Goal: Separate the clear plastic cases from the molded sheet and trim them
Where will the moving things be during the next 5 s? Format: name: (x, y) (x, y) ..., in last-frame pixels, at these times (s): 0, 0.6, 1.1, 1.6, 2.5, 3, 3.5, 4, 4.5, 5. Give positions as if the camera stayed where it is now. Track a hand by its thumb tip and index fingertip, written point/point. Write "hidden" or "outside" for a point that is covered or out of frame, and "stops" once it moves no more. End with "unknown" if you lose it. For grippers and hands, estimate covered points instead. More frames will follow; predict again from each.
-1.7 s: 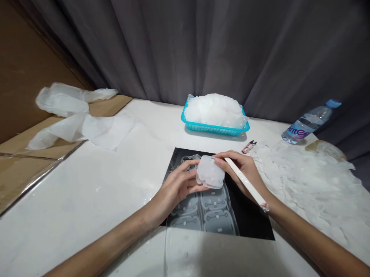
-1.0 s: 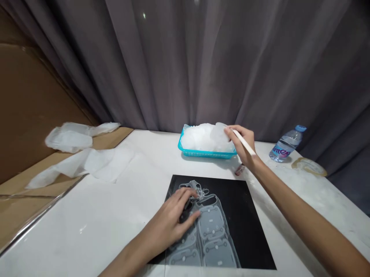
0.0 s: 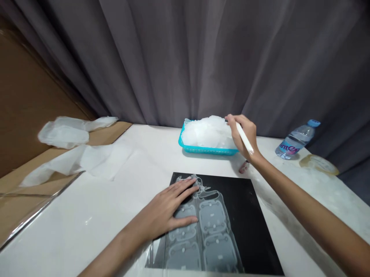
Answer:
white craft knife: (244, 138) (254, 219) (255, 221) (244, 232) (245, 238) (254, 203) (245, 210) (265, 201) (254, 210) (256, 177)
clear molded plastic sheet: (199, 227) (195, 218) (197, 219) (197, 221) (197, 221) (196, 221) (192, 224) (192, 224) (192, 224) (193, 221)
clear plastic case: (212, 216) (211, 201) (212, 202) (211, 203) (211, 204) (219, 183) (201, 211) (201, 212) (204, 216) (225, 187)
clear plastic case: (183, 222) (182, 210) (182, 201) (180, 200) (180, 200) (180, 200) (180, 200) (180, 200) (180, 200) (183, 207)
clear plastic case: (220, 254) (210, 238) (209, 239) (207, 246) stops
left hand: (194, 222)/(200, 187) (207, 226)/(208, 196) (214, 238)/(212, 200) (213, 231)/(213, 201) (214, 234)/(213, 198) (213, 232)/(204, 186) (210, 225)/(207, 190) (204, 213)/(214, 212) (203, 202)/(211, 215) (193, 224)/(195, 196)
right hand: (231, 117)/(225, 123) (221, 213)/(225, 214) (223, 221)/(229, 225) (219, 227)/(216, 226) (220, 223)/(223, 226) (232, 179)/(225, 178) (214, 207)/(203, 206) (226, 194)/(222, 197) (217, 203)/(219, 207) (231, 179)/(236, 186)

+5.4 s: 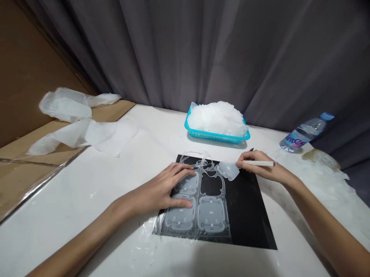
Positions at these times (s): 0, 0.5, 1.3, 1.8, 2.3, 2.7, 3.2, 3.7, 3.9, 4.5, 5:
white craft knife: (257, 163) (220, 203) (211, 211) (211, 215) (237, 155) (230, 175) (214, 193) (211, 192) (212, 190) (211, 192) (215, 189)
clear plastic case: (187, 183) (185, 186) (185, 186) (185, 187) (208, 148) (187, 180) (174, 172) (176, 175) (177, 174) (174, 172) (177, 173)
clear plastic case: (212, 214) (199, 217) (199, 217) (199, 217) (199, 217) (199, 217) (199, 217) (199, 217) (199, 217) (202, 215) (204, 214)
left hand: (191, 205)/(198, 177) (188, 211)/(198, 177) (185, 212)/(198, 176) (185, 212)/(194, 169) (184, 209)/(187, 161) (193, 182)/(190, 180) (187, 172)/(178, 174) (186, 171)/(181, 175) (188, 174)/(184, 173) (186, 177)/(183, 175) (186, 178)/(186, 169)
right hand: (237, 162)/(242, 169) (198, 201)/(195, 196) (191, 204)/(188, 202) (190, 202)/(187, 191) (220, 142)/(216, 146) (200, 172)/(189, 165) (189, 184)/(189, 184) (187, 184)/(191, 183) (188, 184)/(193, 184) (190, 182)/(193, 183) (187, 187)/(196, 181)

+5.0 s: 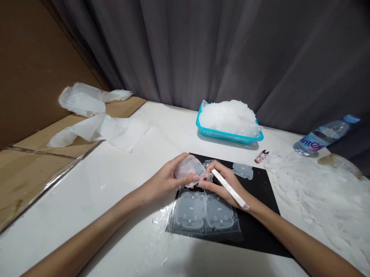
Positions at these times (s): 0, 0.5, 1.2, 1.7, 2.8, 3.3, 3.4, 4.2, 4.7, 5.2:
white craft knife: (229, 189) (227, 181) (238, 191) (245, 193) (252, 179) (253, 182) (258, 177) (285, 159) (290, 153) (275, 158)
clear plastic case: (243, 171) (243, 171) (243, 171) (243, 171) hidden hidden hidden (255, 135) (241, 146) (233, 154)
clear plastic case: (190, 170) (179, 166) (191, 175) (196, 180) (206, 175) (206, 179) (202, 175) (207, 113) hidden hidden
clear plastic case: (220, 213) (219, 206) stops
left hand: (200, 175)/(199, 166) (191, 172)/(190, 164) (196, 178)/(196, 164) (198, 183)/(200, 178) (201, 183)/(206, 171) (204, 179)/(202, 180) (200, 176)/(196, 178) (211, 126)/(207, 116) (215, 129)/(213, 116) (217, 130)/(212, 119)
right hand: (200, 184)/(209, 179) (209, 170)/(210, 166) (207, 174)/(207, 177) (210, 178)/(209, 180) (218, 169)/(217, 172) (221, 174)/(219, 173) (230, 171)/(233, 167) (261, 136)/(261, 144) (251, 139)/(247, 148) (240, 148)/(238, 155)

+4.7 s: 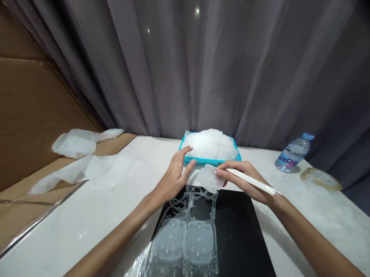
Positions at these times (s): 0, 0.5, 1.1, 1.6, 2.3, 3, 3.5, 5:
white craft knife: (251, 181) (243, 187) (237, 191) (235, 201) (233, 200) (233, 197) (238, 193) (242, 167)
clear plastic case: (210, 178) (206, 186) (202, 195) (191, 209) (186, 210) (190, 210) (189, 209) (229, 153)
left hand: (193, 162)/(192, 149) (198, 161)/(195, 149) (197, 190)/(200, 192) (186, 210)/(190, 216) (189, 206)/(191, 207) (190, 204)/(198, 203) (190, 203)/(190, 204) (202, 234)/(201, 240)
right hand: (217, 171)/(218, 179) (212, 180)/(213, 186) (206, 185)/(205, 190) (199, 197)/(198, 199) (199, 194)/(196, 198) (198, 195)/(199, 197) (206, 177)/(205, 192) (229, 153)/(231, 154)

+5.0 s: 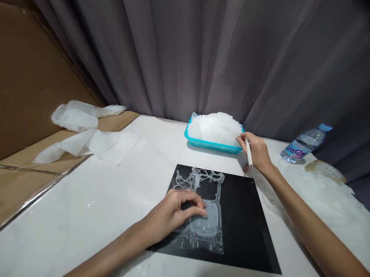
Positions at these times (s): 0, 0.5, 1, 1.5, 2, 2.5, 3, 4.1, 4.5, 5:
white craft knife: (249, 153) (269, 195) (252, 234) (245, 238) (250, 254) (246, 260) (262, 181) (236, 210) stops
clear molded plastic sheet: (193, 208) (194, 207) (195, 203) (197, 200) (196, 201) (195, 199) (193, 200) (195, 210) stops
clear plastic case: (205, 220) (206, 217) (208, 213) (206, 215) (206, 215) (207, 210) (218, 174) (195, 186) (195, 186) (195, 189)
left hand: (208, 211)/(205, 216) (206, 245)/(216, 194) (208, 238)/(216, 208) (209, 234)/(217, 208) (209, 234)/(216, 205) (209, 235)/(213, 189) (208, 236)/(205, 176) (206, 185)/(201, 192) (204, 184)/(200, 191) (203, 183)/(198, 192)
right hand: (237, 138)/(238, 140) (232, 178)/(225, 174) (219, 234)/(221, 236) (216, 235)/(214, 233) (215, 232)/(218, 238) (211, 239)/(207, 227) (233, 166)/(232, 169) (208, 196)/(211, 202) (211, 194)/(208, 196) (210, 195)/(212, 201)

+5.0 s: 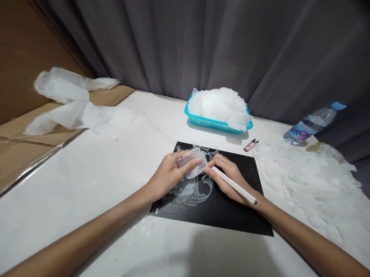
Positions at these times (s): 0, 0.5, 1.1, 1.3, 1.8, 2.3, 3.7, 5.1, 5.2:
white craft knife: (234, 185) (247, 177) (279, 170) (285, 157) (280, 155) (267, 161) (266, 161) (261, 163) (261, 163)
clear plastic case: (193, 163) (191, 160) (231, 136) (249, 130) (242, 135) (234, 142) (233, 144) (229, 147) (229, 148)
left hand: (201, 157)/(196, 166) (197, 156)/(200, 166) (173, 133)/(194, 150) (178, 138)/(195, 151) (180, 145)/(205, 158) (192, 158)/(198, 169) (196, 158)/(195, 169) (200, 168)/(189, 164) (200, 168)/(189, 164)
right hand: (208, 169)/(209, 175) (225, 155)/(218, 151) (245, 139)/(245, 142) (258, 126)/(259, 131) (254, 129)/(254, 134) (242, 137)/(242, 142) (240, 138)/(241, 144) (236, 141)/(237, 147) (236, 141)/(237, 147)

